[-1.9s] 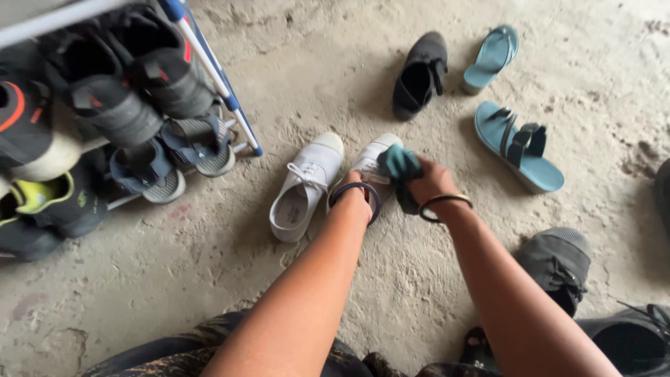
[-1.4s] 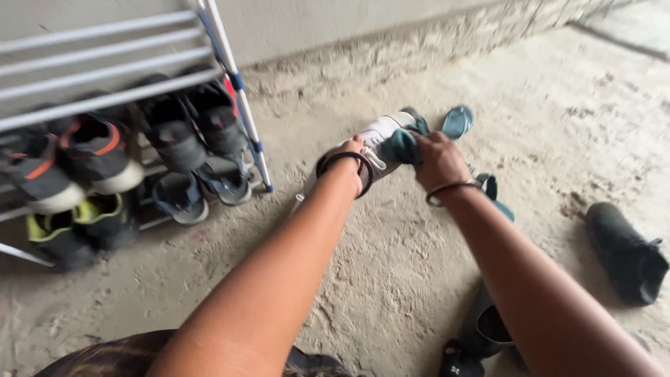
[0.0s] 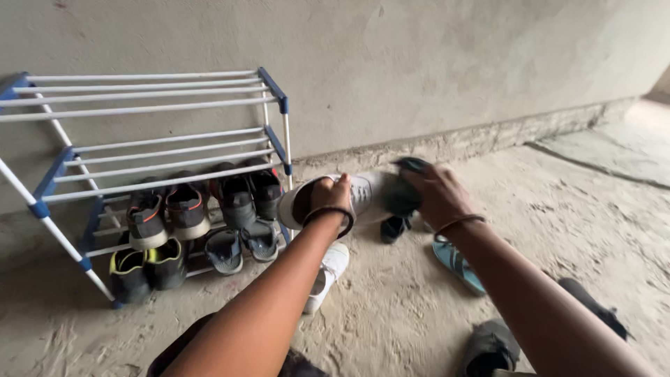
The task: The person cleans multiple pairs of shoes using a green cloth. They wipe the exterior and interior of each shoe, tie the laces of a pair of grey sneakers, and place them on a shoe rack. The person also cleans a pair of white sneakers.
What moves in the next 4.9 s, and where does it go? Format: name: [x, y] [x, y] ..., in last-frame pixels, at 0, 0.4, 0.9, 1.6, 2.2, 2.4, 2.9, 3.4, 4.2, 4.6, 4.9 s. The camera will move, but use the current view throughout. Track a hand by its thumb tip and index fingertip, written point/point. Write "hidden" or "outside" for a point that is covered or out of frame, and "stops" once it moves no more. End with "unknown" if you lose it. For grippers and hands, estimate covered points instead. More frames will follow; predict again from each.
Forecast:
green cloth: [404, 186] [374, 163] [434, 101] [373, 178] [367, 181] [375, 183] [378, 174] [409, 138] [393, 192] [372, 184] [397, 189]
white lace-up sneaker: [348, 197] [340, 178] [348, 189] [351, 197] [351, 210] [350, 203] [351, 202] [356, 197] [352, 193] [347, 200] [346, 203]
left hand: [348, 169]/[338, 180] [354, 154]/[345, 166] [326, 177]/[332, 188] [338, 191]/[344, 196] [337, 191]/[342, 193] [344, 186]/[348, 196] [343, 183]/[349, 194] [336, 181]/[338, 194] [358, 178]/[349, 191] [351, 177]/[345, 189] [330, 181]/[333, 194]
right hand: [418, 193]/[402, 169] [393, 173]/[372, 151] [446, 122]/[446, 97] [384, 176]/[375, 153] [371, 202]/[366, 177] [384, 190]/[372, 178] [379, 194]/[360, 186] [422, 156]/[408, 123] [404, 202]/[397, 191] [392, 196]/[375, 182] [420, 191]/[407, 176]

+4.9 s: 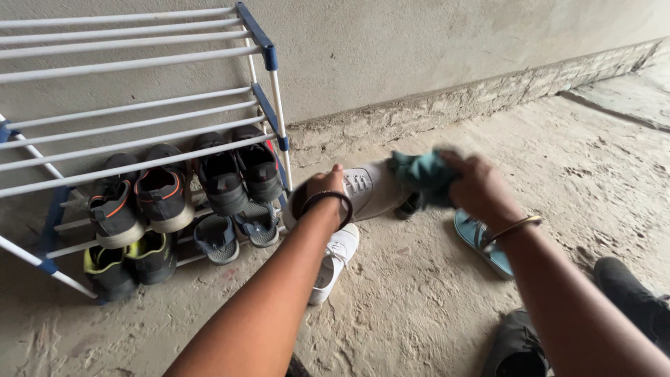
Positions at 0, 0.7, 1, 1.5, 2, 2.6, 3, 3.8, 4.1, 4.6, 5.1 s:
green cloth: [424, 176] [431, 116] [389, 248] [428, 102] [438, 132] [396, 192] [405, 199] [398, 176] [467, 105] [440, 124] [411, 173]
left hand: [335, 163]/[339, 179] [332, 169]/[346, 171] [335, 174]/[346, 177] [340, 171]/[350, 174] [344, 173]/[352, 176] [363, 174]/[366, 181] [358, 171]/[360, 184] [336, 176]/[343, 180] [338, 178]/[344, 180] [335, 175]/[351, 178] [332, 172]/[334, 173]
right hand: [456, 180]/[438, 158] [467, 134]/[452, 92] [406, 239]/[383, 234] [440, 144]/[430, 135] [460, 153]/[456, 115] [406, 207]/[399, 167] [432, 203]/[416, 178] [431, 188]/[411, 156] [483, 129]/[480, 95] [469, 150]/[460, 103] [458, 178]/[434, 151]

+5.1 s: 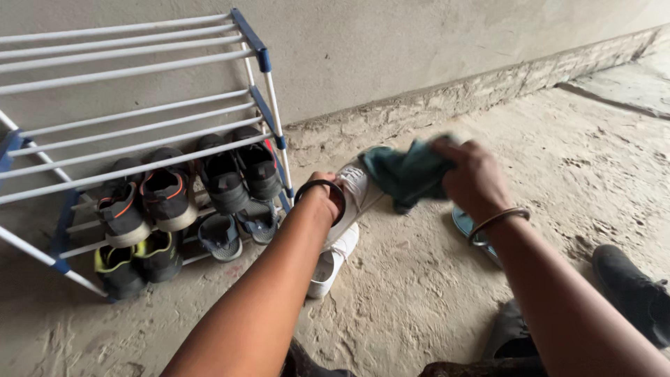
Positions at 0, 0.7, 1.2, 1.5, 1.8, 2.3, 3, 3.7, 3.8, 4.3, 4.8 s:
green cloth: [408, 171] [397, 179] [419, 212] [425, 230] [433, 233] [435, 251] stops
white lace-up sneaker: [354, 195] [351, 191] [351, 215] [372, 247] [362, 258] [380, 270] [373, 267] [387, 264] [387, 264] [408, 166] [406, 182]
white lace-up sneaker: [333, 259] [333, 259] [333, 259] [333, 259] [333, 259] [333, 259] [335, 248] [346, 262] stops
left hand: [333, 173]/[335, 174] [372, 179]/[367, 181] [350, 192]/[352, 204] [380, 224]/[387, 228] [350, 256]/[352, 256] [379, 258]/[379, 264] [323, 286]/[317, 274] [345, 269]/[345, 268] [341, 267]/[343, 267] [333, 262]/[335, 261] [332, 262]/[333, 261]
right hand: [452, 173]/[428, 148] [408, 191]/[386, 167] [440, 209]/[425, 198] [442, 216]/[429, 203] [453, 231]/[444, 221] [428, 259]/[423, 239] [375, 266]/[388, 255] [385, 299]/[401, 295] [393, 296]/[395, 294] [407, 208]/[410, 207] [414, 199]/[409, 200]

